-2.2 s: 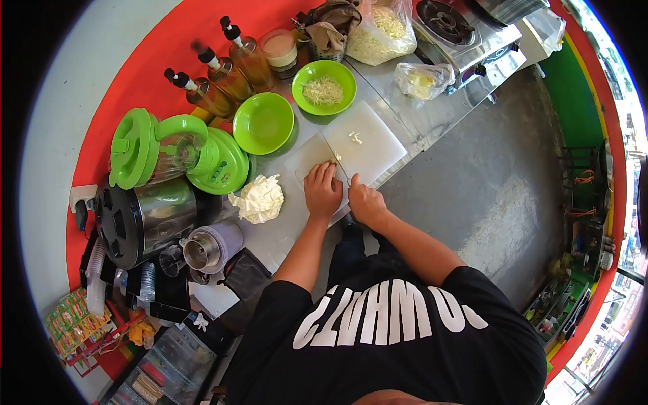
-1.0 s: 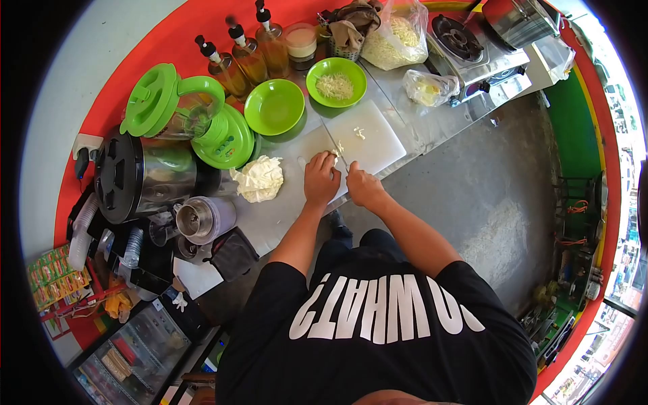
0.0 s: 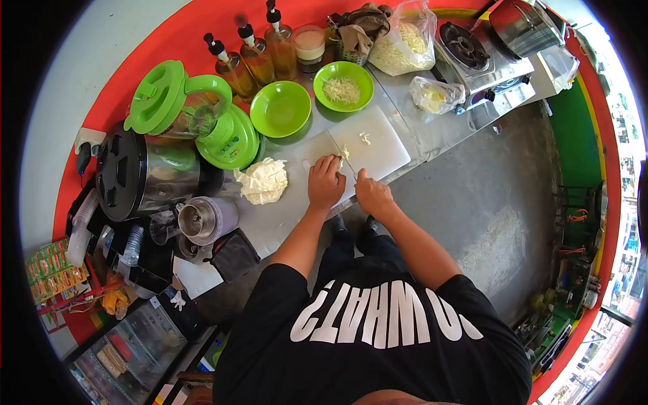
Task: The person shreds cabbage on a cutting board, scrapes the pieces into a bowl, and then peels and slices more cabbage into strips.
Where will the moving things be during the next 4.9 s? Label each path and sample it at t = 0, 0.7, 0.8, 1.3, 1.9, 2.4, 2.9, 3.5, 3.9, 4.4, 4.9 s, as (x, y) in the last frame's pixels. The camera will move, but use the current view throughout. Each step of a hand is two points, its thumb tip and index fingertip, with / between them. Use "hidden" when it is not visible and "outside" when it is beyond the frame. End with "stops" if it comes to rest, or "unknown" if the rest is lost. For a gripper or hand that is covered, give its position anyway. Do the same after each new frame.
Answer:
kitchen knife: (346, 159) (341, 159) (339, 151) (340, 155) (340, 159) (341, 159) (341, 159) (340, 154) (335, 154) (360, 154) (358, 156)
small pile of cabbage shreds: (345, 152) (345, 152) (345, 152) (345, 152) (345, 152) (345, 152) (345, 152) (345, 152) (345, 152) (362, 143) (360, 142)
right hand: (355, 187)/(365, 182) (350, 185)/(360, 180) (350, 181)/(359, 175) (354, 186)/(359, 179) (356, 191)/(358, 183) (357, 187)/(360, 181) (356, 194)/(358, 181) (357, 192)/(360, 179) (352, 188)/(355, 178) (369, 177)/(378, 173) (379, 182)/(386, 175)

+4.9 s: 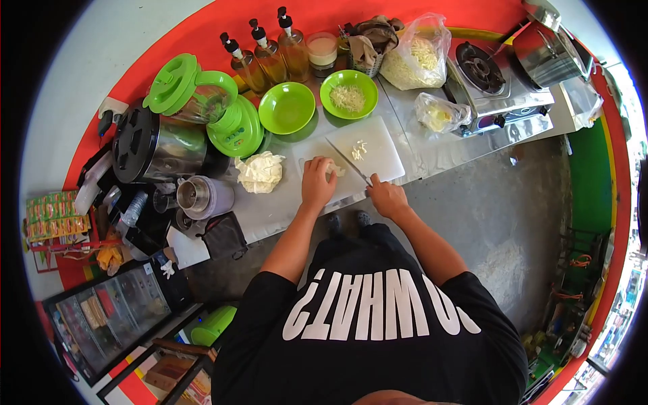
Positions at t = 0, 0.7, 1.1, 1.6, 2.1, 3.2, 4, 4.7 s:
left hand: (334, 170)/(330, 166) (347, 171)/(347, 165) stops
right hand: (368, 191)/(377, 185) (376, 186)/(382, 180) (382, 188)/(383, 184) (380, 185)/(380, 179) (380, 188)/(380, 181) (377, 188)/(378, 182) (374, 188)/(374, 180) (371, 186)/(370, 178)

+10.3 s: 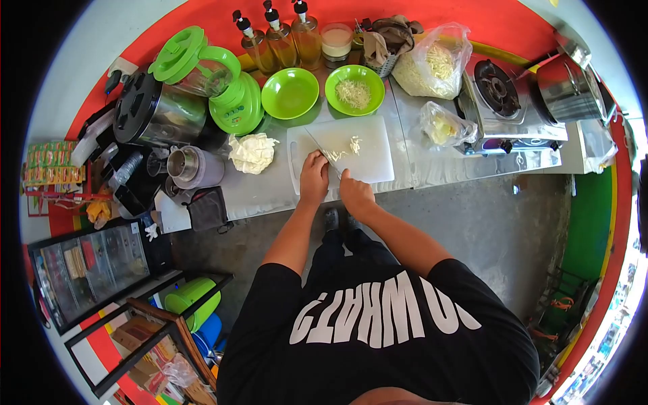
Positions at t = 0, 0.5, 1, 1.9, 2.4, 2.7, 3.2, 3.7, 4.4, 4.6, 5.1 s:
kitchen knife: (327, 157) (327, 158) (324, 157) (327, 165) (326, 163) (325, 163) (324, 158) (322, 158) (344, 156) stops
small cabbage wedge: (321, 157) (319, 158) (317, 156) (318, 158) (318, 157) (317, 157) (317, 156) (317, 158) (325, 158) (335, 159) (338, 157)
left hand: (326, 163)/(327, 159) (322, 165)/(321, 160) (320, 165)/(321, 161) (318, 165)/(319, 159) (319, 165)/(320, 160) (319, 165)/(320, 160) (320, 166)/(321, 160) (319, 166)/(319, 161) (325, 165)/(326, 159) (334, 164)/(336, 159) (336, 165)/(340, 159)
right hand: (347, 188)/(349, 180) (343, 191)/(347, 184) (338, 191)/(343, 185) (341, 198)/(345, 191) (342, 195)/(346, 188) (340, 195)/(344, 187) (338, 191)/(343, 181) (337, 193)/(340, 184) (358, 189)/(362, 180) stops

